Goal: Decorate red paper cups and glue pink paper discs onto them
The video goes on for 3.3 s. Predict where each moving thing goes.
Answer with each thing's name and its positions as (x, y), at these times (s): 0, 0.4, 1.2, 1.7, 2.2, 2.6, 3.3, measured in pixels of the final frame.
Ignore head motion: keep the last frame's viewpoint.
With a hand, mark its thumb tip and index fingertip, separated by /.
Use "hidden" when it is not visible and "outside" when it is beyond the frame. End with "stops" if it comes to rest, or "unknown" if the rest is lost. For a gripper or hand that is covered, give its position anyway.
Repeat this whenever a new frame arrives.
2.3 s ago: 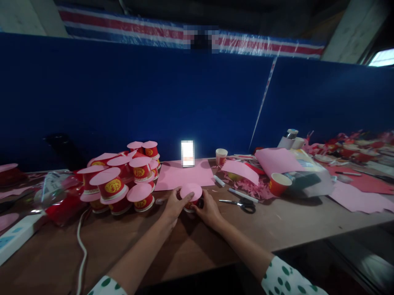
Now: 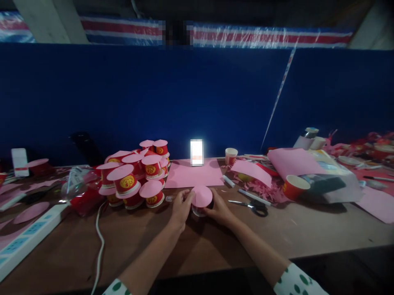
left hand: (195, 191)/(191, 190) (194, 191)/(192, 191) (201, 197)/(193, 189) (200, 199)/(193, 188) (200, 200)/(191, 187) (199, 199)/(190, 186) (201, 215)/(189, 190)
right hand: (202, 209)/(203, 190) (202, 209)/(201, 189) (200, 209)/(203, 189) (200, 210)/(201, 192) (200, 211)/(200, 195) (198, 214)/(201, 195) (197, 216)/(202, 194)

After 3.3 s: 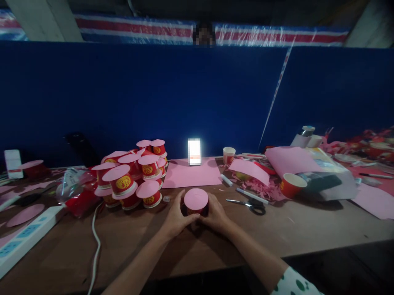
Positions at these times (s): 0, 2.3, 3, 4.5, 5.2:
red paper cup with pink disc: (196, 203) (143, 181) stops
small clear glue cap: (166, 198) hidden hidden (204, 200) (201, 197)
left hand: (198, 214)/(186, 190) (149, 209)/(142, 199) (150, 209)/(141, 200) (203, 200)/(204, 198) (200, 194)/(201, 196)
right hand: (194, 216)/(199, 194) (151, 191)/(157, 172) (173, 202)/(171, 200) (219, 189)/(218, 181) (219, 181)/(217, 177)

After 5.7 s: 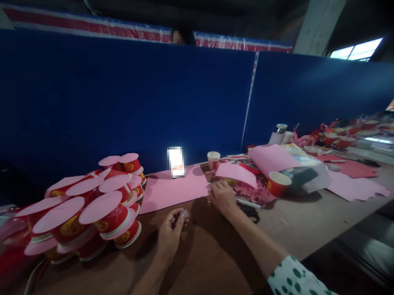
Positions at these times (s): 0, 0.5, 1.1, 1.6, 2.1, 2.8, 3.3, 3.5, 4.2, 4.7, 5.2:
white glue stick: (210, 188) (198, 196) (192, 204) (192, 205) (192, 207) (190, 210) (203, 194) (215, 187) (218, 190) stops
small clear glue cap: (185, 214) (177, 208) (178, 207) (178, 207) (179, 208) (181, 211) (196, 191) (211, 185) stops
small pink paper sheet: (236, 173) (236, 173) (236, 173) (236, 173) (236, 173) (236, 173) (236, 173) (236, 173) (234, 171) (195, 223) (198, 221)
left hand: (185, 214)/(184, 211) (176, 210)/(176, 205) (176, 209)/(177, 206) (176, 209)/(177, 205) (177, 210)/(178, 205) (180, 211)/(181, 208) (182, 211)/(177, 202) (183, 212)/(180, 205) (184, 213)/(182, 207) (180, 210)/(177, 205) (183, 223)/(178, 213)
right hand: (209, 192)/(208, 190) (204, 197)/(201, 193) (199, 207)/(194, 202) (199, 208)/(195, 203) (199, 208)/(194, 204) (197, 211)/(192, 206) (206, 196)/(206, 194) (216, 188)/(219, 189) (237, 187)/(237, 183) (213, 246)/(203, 230) (236, 229)/(228, 225)

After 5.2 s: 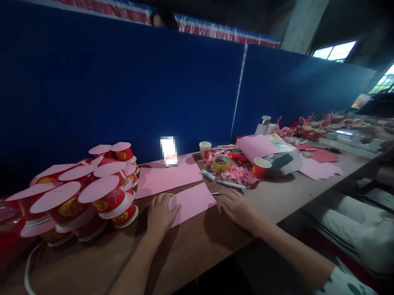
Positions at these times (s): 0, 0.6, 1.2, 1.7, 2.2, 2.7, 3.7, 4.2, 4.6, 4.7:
black-handled scissors: (223, 193) (229, 195) (215, 186) (201, 178) (198, 181) (199, 181) (206, 174) stops
left hand: (178, 203)/(173, 196) (178, 204)/(172, 198) (176, 204)/(173, 197) (176, 204)/(173, 197) (182, 207)/(174, 195) (181, 207)/(172, 192) (174, 201)/(177, 190) (176, 196)/(169, 184) (174, 194)/(163, 182) (174, 194)/(162, 182)
right hand: (224, 204)/(218, 202) (243, 195)/(240, 197) unknown

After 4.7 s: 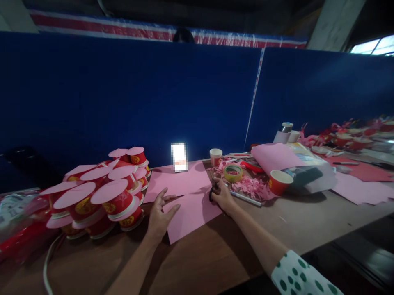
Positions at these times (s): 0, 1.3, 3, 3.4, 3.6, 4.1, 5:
small pink paper sheet: (191, 214) (192, 199) (179, 170) (184, 173) (186, 175) stops
black-handled scissors: (213, 188) (219, 184) (203, 196) stops
left hand: (178, 203)/(168, 188) (179, 204)/(170, 219) (170, 178)/(168, 183) (175, 181)/(174, 184) (178, 182)/(176, 186) stops
right hand: (209, 192)/(212, 182) (214, 184)/(218, 175) (200, 204)/(198, 201) stops

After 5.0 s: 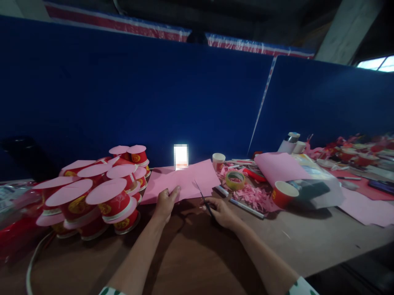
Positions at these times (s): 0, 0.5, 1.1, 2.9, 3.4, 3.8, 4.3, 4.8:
small pink paper sheet: (190, 180) (190, 181) (195, 183) (191, 187) (196, 191) (195, 191) stops
black-handled scissors: (205, 202) (205, 202) (206, 200) (207, 198) (210, 197) (212, 197) (214, 193) (217, 192)
left hand: (181, 188)/(178, 191) (181, 187)/(178, 191) (186, 189)/(184, 193) (187, 190)/(185, 192) (194, 193)/(190, 199) unknown
right hand: (201, 209)/(199, 205) (200, 210)/(198, 206) (202, 207)/(200, 203) (206, 201)/(209, 210) (209, 197)/(209, 207) (208, 198)/(208, 205) (211, 193)/(209, 194) (208, 199)/(210, 188)

